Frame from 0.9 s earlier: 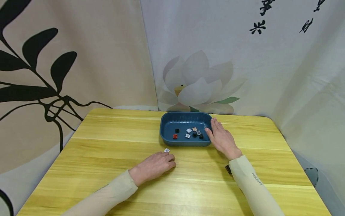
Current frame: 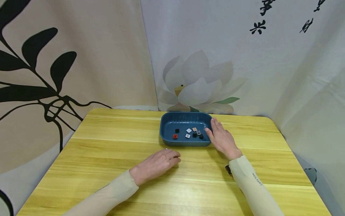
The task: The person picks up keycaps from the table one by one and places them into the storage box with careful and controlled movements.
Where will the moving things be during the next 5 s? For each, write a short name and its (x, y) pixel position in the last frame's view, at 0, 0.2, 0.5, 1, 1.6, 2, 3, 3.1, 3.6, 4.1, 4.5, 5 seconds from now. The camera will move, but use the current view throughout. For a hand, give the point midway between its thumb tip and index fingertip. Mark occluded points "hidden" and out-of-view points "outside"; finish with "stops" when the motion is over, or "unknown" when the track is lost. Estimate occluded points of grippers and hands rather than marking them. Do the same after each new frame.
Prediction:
left hand: (173, 160) (175, 157) (177, 151) (180, 140) (184, 132) (183, 130) (183, 130) (183, 128) (181, 128) (172, 136) (168, 145) (169, 153)

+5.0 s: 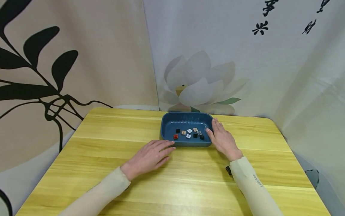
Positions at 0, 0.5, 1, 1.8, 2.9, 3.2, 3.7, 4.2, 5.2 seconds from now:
left hand: (169, 153) (169, 158) (169, 160) (161, 156) (167, 151) (172, 147) (174, 133) (175, 128) unknown

